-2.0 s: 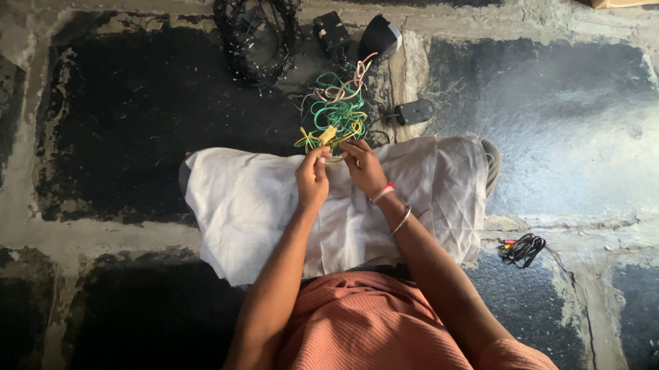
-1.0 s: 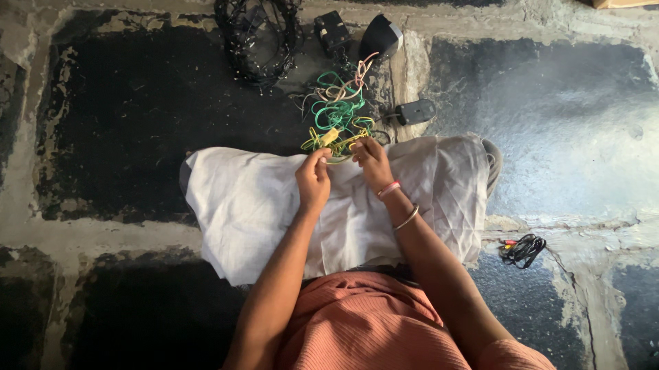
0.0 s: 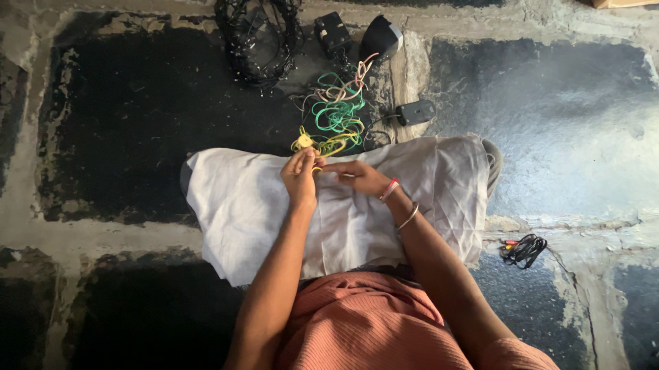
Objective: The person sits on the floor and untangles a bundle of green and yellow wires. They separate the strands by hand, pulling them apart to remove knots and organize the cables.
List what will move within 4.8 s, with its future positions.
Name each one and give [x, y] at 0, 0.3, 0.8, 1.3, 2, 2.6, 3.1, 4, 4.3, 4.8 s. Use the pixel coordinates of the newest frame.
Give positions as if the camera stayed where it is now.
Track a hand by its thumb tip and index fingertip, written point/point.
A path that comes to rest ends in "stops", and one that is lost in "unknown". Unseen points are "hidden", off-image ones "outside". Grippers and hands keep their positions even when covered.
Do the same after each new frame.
tangled green and yellow wire with yellow plug: [329, 144] [329, 143] [329, 144] [337, 143] [333, 141] [332, 141] [340, 130] [355, 138] stops
left hand: [311, 153]/[313, 148] [318, 154]/[318, 144] [320, 160]/[316, 144] [321, 154]/[317, 148] [306, 152]/[310, 147] [300, 151]/[302, 148] [316, 153]/[319, 151] [284, 128]/[286, 122] [282, 131]/[283, 126] [306, 152]/[306, 142]
right hand: [338, 182]/[323, 170] [338, 171]/[331, 165] [346, 159]/[346, 160] [360, 142]/[357, 141] [336, 173]/[327, 161] [332, 160]/[333, 156] [356, 135]/[360, 137] [375, 150]/[374, 135] [381, 141]/[374, 133] [389, 132]/[379, 123]

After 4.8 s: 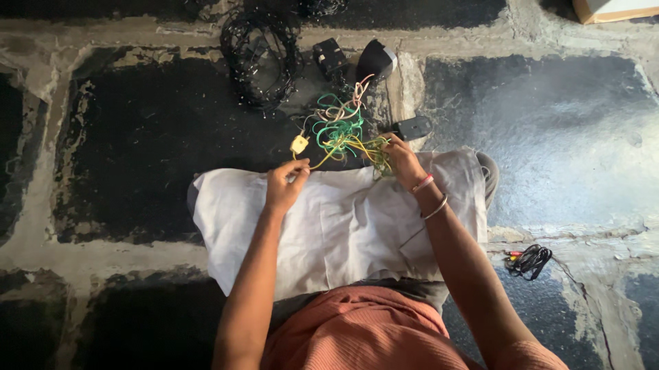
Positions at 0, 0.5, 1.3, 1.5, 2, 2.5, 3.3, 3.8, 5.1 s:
tangled green and yellow wire with yellow plug: [354, 150] [348, 151] [355, 155] [353, 156] [348, 155] [351, 151] [360, 152] [353, 156] [341, 167]
left hand: [307, 168]/[307, 160] [321, 174]/[312, 172] [320, 177]/[316, 173] [317, 173]/[311, 174] [306, 164]/[297, 167] [312, 162]/[302, 164] [317, 184]/[314, 190] [278, 191]/[277, 190] [343, 189]/[341, 189]
right hand: [385, 147]/[375, 140] [375, 150]/[371, 138] [372, 155]/[377, 137] [368, 162]/[375, 136] [358, 177]/[366, 134] [367, 151]/[370, 138] [384, 151]/[377, 136] [359, 171]/[364, 145] [348, 196]/[353, 169]

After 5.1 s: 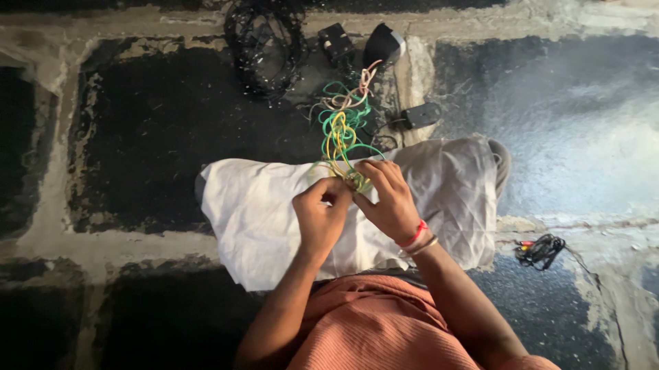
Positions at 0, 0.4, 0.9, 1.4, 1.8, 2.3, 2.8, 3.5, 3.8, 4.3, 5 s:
tangled green and yellow wire with yellow plug: [346, 162] [342, 172] [352, 183] [361, 188] [360, 189] [349, 183] [344, 192] [340, 188] [338, 190] [343, 191] [346, 188]
left hand: [348, 185]/[346, 185] [342, 194]/[337, 191] [346, 199]/[341, 201] [339, 190]/[333, 192] [335, 187]/[332, 190] [333, 193]/[327, 192] [331, 193]/[324, 192] [316, 187]/[313, 190] [313, 189]/[312, 191] [319, 189]/[319, 193] [332, 198]/[327, 186]
right hand: [353, 192]/[358, 165] [360, 190]/[355, 178] [360, 198]/[363, 191] [373, 193]/[378, 187] [372, 192]/[369, 178] [355, 219]/[362, 212] [362, 204]/[354, 204] [417, 185]/[408, 182] [404, 173]/[399, 173] [378, 193]/[377, 183] [357, 198]/[357, 182]

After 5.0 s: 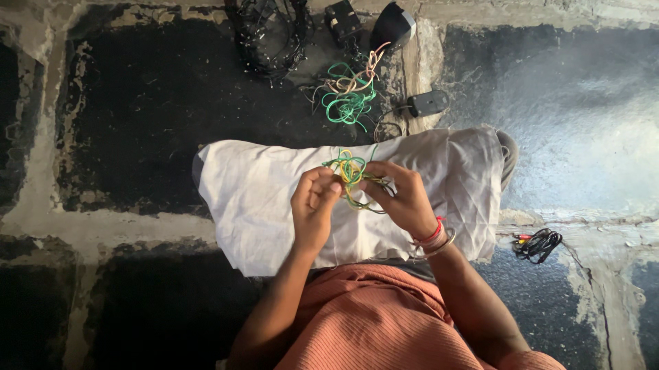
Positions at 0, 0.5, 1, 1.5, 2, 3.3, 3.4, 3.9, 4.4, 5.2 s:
left hand: [338, 186]/[332, 172] [352, 185]/[341, 167] [348, 192]/[355, 179] [345, 189]/[350, 175] [345, 194]/[351, 177] [360, 203]/[357, 199] [364, 198]/[364, 191] [367, 204]/[361, 197] [343, 203]/[342, 208] [313, 185]/[314, 173]
right hand: [364, 186]/[364, 169] [364, 178]/[367, 165] [368, 182]/[367, 168] [373, 182]/[365, 172] [366, 185]/[364, 175] [376, 173]/[377, 167] [375, 175]/[375, 168] [383, 170]/[385, 165] [384, 169]/[384, 164] [381, 188]/[376, 174]

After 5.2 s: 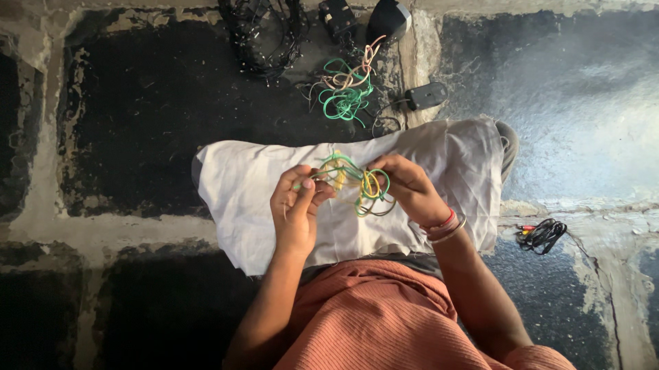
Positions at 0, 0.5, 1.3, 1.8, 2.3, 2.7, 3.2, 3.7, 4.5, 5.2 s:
left hand: [309, 182]/[311, 170] [350, 205]/[346, 177] [350, 203]/[337, 182] [342, 204]/[340, 177] [347, 192]/[345, 174] [347, 192]/[346, 176] [348, 191]/[344, 174] [351, 194]/[354, 184] [350, 191]/[347, 163] [328, 173]/[328, 158]
right hand: [379, 183]/[373, 169] [384, 182]/[374, 181] [371, 179]/[383, 169] [366, 185]/[358, 168] [361, 202]/[366, 175] [375, 173]/[372, 178] [369, 198]/[376, 187] [371, 194]/[376, 185] [388, 157]/[381, 155] [376, 173]/[378, 145]

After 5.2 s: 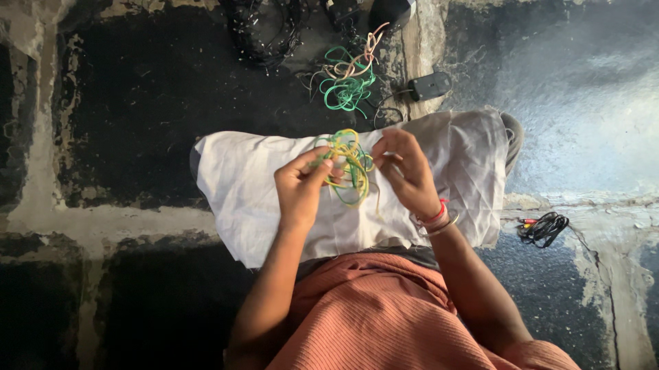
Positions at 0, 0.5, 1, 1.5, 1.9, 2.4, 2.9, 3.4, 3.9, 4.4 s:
tangled green and yellow wire with yellow plug: [347, 164] [337, 161] [358, 160] [363, 146] [363, 140] [338, 154] [347, 171] [364, 156] [373, 143] [378, 144]
left hand: [328, 163]/[329, 147] [316, 158]/[320, 146] [318, 162]/[318, 143] [358, 189]/[320, 155] [358, 179]/[355, 161] [309, 153]/[316, 149] [311, 152]/[318, 153] [292, 152]/[297, 151] [275, 150]/[287, 149] [346, 175]/[346, 165]
right hand: [378, 164]/[381, 135] [363, 170]/[358, 160] [379, 143]/[372, 147] [394, 125]/[381, 131] [386, 133]/[366, 126] [377, 152]/[366, 139] [359, 171]/[349, 162] [380, 139]/[374, 135] [407, 116]/[399, 123] [411, 112]/[400, 115]

